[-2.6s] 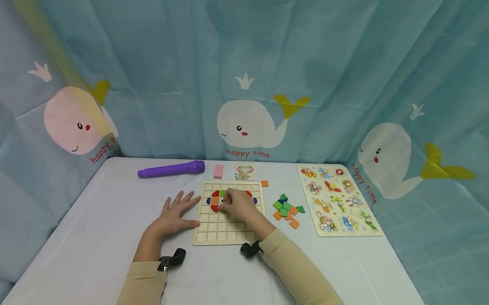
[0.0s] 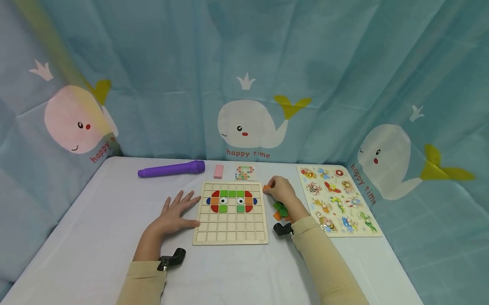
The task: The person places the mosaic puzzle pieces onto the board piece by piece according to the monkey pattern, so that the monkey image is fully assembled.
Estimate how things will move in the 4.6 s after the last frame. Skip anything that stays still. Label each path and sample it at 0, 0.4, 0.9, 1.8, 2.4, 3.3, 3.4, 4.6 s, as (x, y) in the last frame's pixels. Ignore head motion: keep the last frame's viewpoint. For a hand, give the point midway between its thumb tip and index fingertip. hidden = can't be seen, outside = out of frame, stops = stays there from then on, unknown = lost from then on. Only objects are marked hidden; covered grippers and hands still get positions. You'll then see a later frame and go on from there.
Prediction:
orange square tile: (266, 189) (254, 197) (233, 214) (223, 218) stops
right hand: (261, 190) (249, 197) (229, 212) (217, 217) (219, 219) (241, 208) (256, 205) (288, 213)

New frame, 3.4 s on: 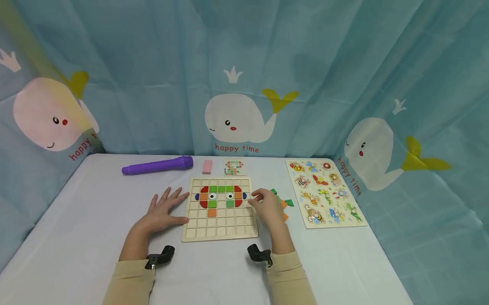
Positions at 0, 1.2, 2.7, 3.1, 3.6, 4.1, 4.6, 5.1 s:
orange square tile: (284, 204) (282, 205) (224, 203) (223, 210) stops
right hand: (245, 199) (277, 206) (222, 203) (218, 210) (216, 212) (234, 202) (260, 200) (262, 212)

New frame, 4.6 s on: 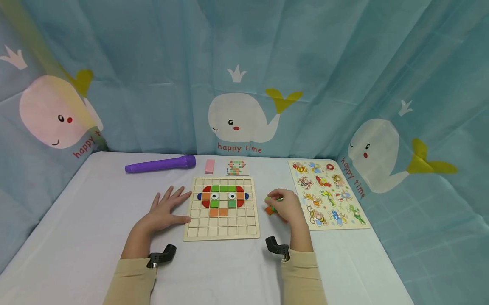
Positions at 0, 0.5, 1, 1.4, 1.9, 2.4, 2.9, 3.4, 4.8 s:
orange square tile: (269, 210) (269, 208) (267, 209) (262, 206) (240, 212) (224, 220) stops
right hand: (262, 201) (264, 212) (262, 212) (256, 209) (235, 211) (221, 220) (218, 219) (227, 215) (275, 215)

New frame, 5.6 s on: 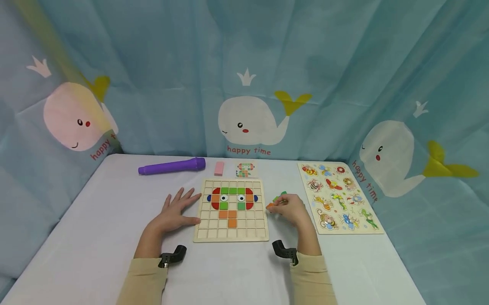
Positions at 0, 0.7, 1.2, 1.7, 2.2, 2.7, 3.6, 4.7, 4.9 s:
wooden grid puzzle board: (232, 210) (232, 210) (232, 210) (232, 210) (232, 210) (232, 210) (234, 210) (242, 210) (243, 210)
orange square tile: (271, 208) (243, 218) (234, 228) (231, 232) (241, 229) stops
green square tile: (282, 207) (282, 207) (282, 207) (282, 207) (282, 207) (282, 206) (281, 205) (234, 218) (234, 221)
right hand: (267, 210) (240, 218) (232, 228) (228, 233) (231, 227) (264, 205) (275, 207) (229, 217) (228, 219)

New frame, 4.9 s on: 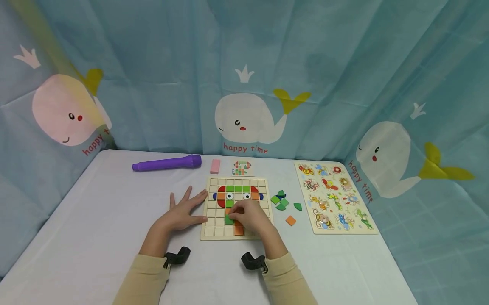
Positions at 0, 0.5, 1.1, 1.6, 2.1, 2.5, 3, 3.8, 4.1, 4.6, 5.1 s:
green square tile: (284, 202) (284, 202) (284, 202) (284, 202) (284, 202) (284, 202) (284, 203) (278, 202) (265, 203) (247, 213) (233, 223)
right hand: (223, 218) (223, 220) (223, 222) (242, 205) (275, 198) (282, 202) (281, 205) (275, 204) (262, 205) (245, 214) (231, 223)

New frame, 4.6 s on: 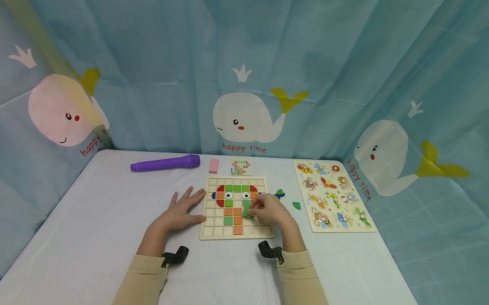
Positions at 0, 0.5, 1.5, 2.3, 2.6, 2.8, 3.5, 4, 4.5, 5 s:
green square tile: (246, 213) (232, 223) (228, 231) stops
green quarter-circle tile: (279, 206) (279, 206) (279, 206) (279, 206) (279, 206) (279, 206) (280, 205) (269, 206) (252, 212) (247, 220)
right hand: (244, 213) (230, 222) (224, 228) (256, 208) (268, 206) (272, 207) (275, 202) (263, 207) (250, 214) (243, 220)

